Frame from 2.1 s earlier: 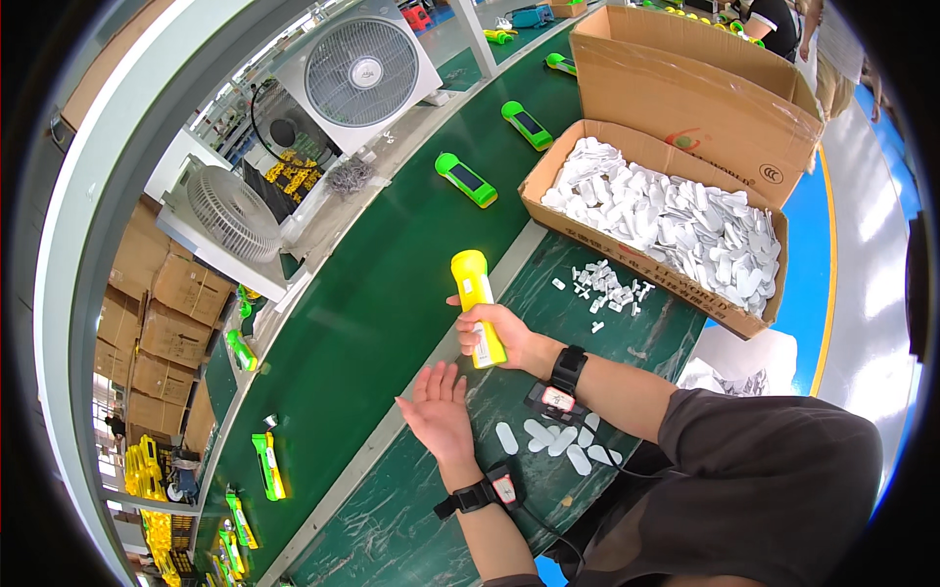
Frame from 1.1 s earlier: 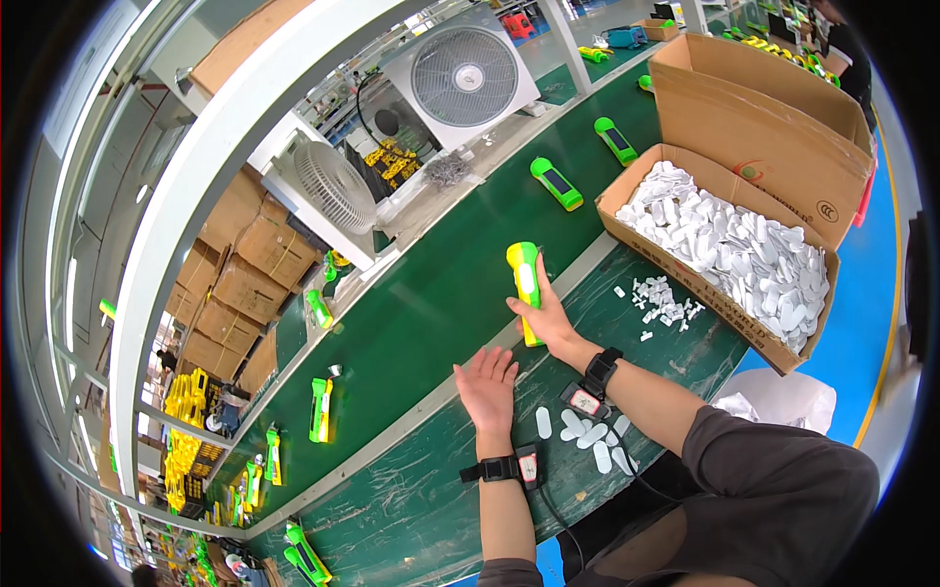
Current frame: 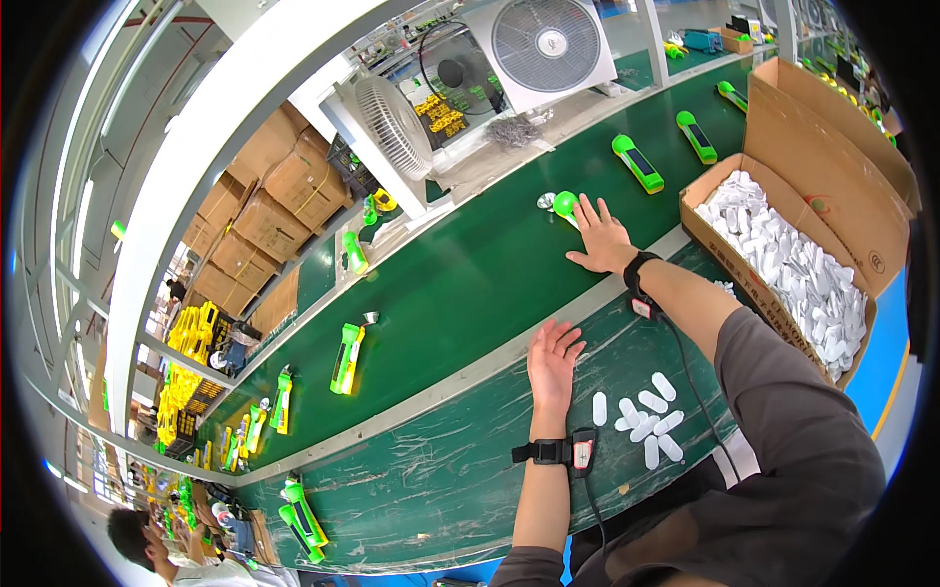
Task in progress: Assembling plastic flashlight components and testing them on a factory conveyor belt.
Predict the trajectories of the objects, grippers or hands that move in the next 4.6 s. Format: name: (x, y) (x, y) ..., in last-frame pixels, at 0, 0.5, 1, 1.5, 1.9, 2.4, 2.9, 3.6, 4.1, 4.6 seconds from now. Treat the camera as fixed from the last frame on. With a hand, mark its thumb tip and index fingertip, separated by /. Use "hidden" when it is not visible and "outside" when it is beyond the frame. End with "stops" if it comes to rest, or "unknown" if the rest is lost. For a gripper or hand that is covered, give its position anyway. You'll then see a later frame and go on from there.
green and yellow flashlight: (347, 358) (347, 358) (356, 355) (407, 333) (536, 324) (539, 326) (527, 323) (536, 306) stops
left hand: (536, 331)/(556, 322) (463, 302)/(442, 298) (369, 360)/(336, 357) (414, 332)/(404, 334) (512, 310)/(551, 309) (528, 311)/(555, 311) (518, 320)/(529, 307) (534, 320)/(527, 301) stops
right hand: (574, 255)/(579, 204) (586, 273)/(578, 210) (583, 275)/(579, 211) (583, 273)/(577, 210) (593, 265)/(584, 201) (601, 258)/(592, 193) (532, 336)/(533, 295) (564, 320)/(545, 294) (563, 312)/(546, 290) (561, 312)/(545, 292)

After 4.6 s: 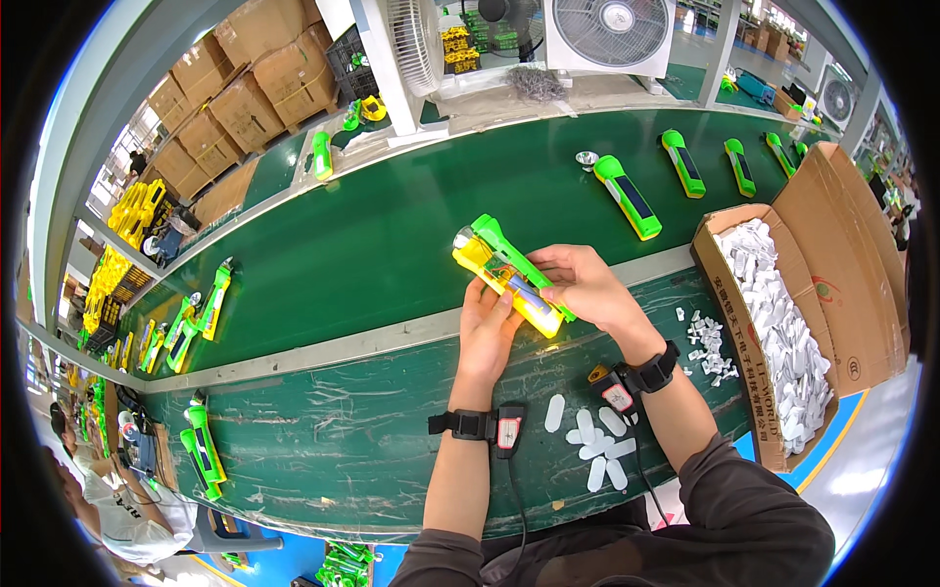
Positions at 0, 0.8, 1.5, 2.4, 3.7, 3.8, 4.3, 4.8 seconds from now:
green and yellow flashlight: (514, 276) (522, 317) (503, 300) (502, 288) stops
left hand: (507, 292)/(496, 266) (505, 309)/(534, 283) (488, 292)/(499, 272) (485, 290)/(489, 265) stops
right hand: (542, 292)/(528, 263) (563, 232)/(543, 228) (521, 309)/(527, 270) (541, 305)/(530, 264) (542, 301)/(528, 266) (545, 295)/(531, 261) (544, 296)/(531, 264) (533, 309)/(518, 274)

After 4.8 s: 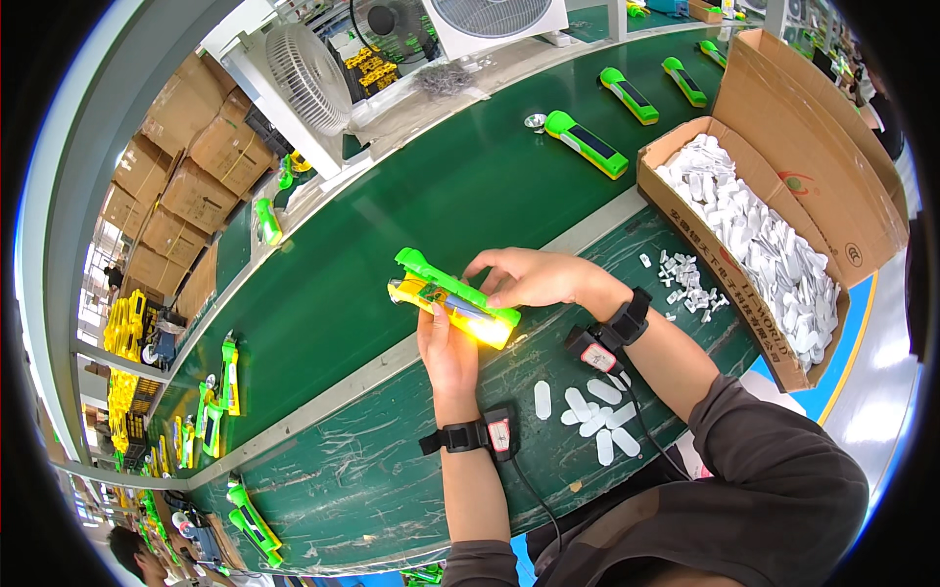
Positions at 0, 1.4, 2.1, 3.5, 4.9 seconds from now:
green and yellow flashlight: (455, 298) (427, 313) (427, 318) (436, 310) (459, 299)
white oval plastic piece: (542, 399) (509, 365) (494, 302) (499, 298) (440, 305)
left hand: (435, 304)/(438, 278) (419, 301)/(412, 289) (421, 307)/(415, 295) (447, 298)/(420, 286) (496, 293)/(451, 269)
right hand: (488, 305)/(467, 275) (519, 347)/(508, 347) (506, 306)/(493, 290) (510, 278)/(513, 275) (458, 303)/(464, 297)

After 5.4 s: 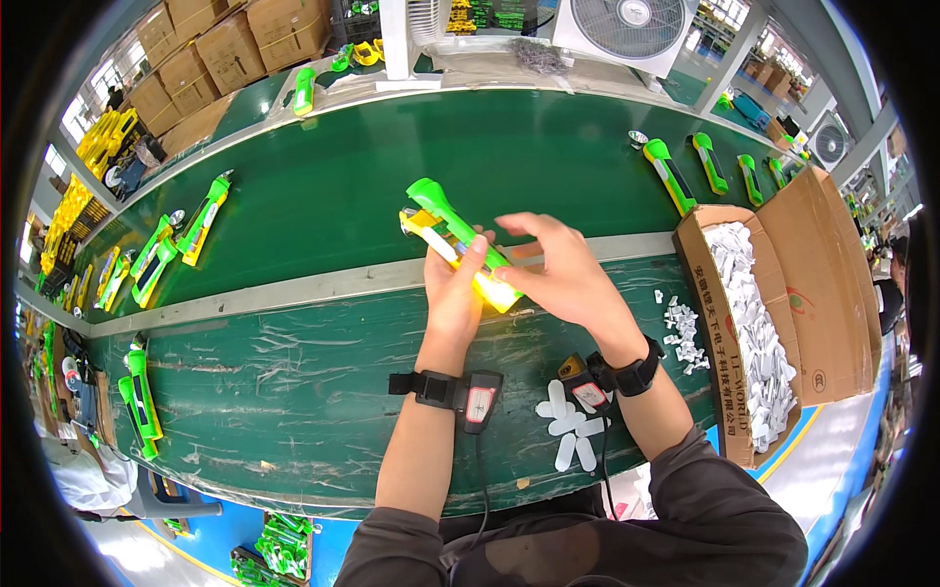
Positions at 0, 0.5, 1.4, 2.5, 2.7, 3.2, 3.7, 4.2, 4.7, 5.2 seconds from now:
green and yellow flashlight: (463, 247) (474, 243) (475, 249) (466, 249) (466, 251) (466, 249) (472, 260) (507, 279) (506, 298) (499, 297)
left hand: (481, 241)/(465, 223) (445, 234)/(464, 221) (467, 248)/(468, 217) (434, 232)/(460, 221) (435, 233)/(452, 217) (430, 237)/(461, 221) (457, 234)/(472, 229) (509, 255)/(523, 248) (522, 330)/(537, 304) (495, 347)/(518, 293)
right hand: (504, 265)/(505, 218) (508, 260)/(503, 236) (510, 265)/(504, 240) (504, 291)/(503, 269) (500, 292)/(504, 275) (496, 296)/(476, 220) (503, 269)/(505, 220) (529, 214)/(517, 228) (510, 269)/(512, 248) (490, 286)/(505, 257)

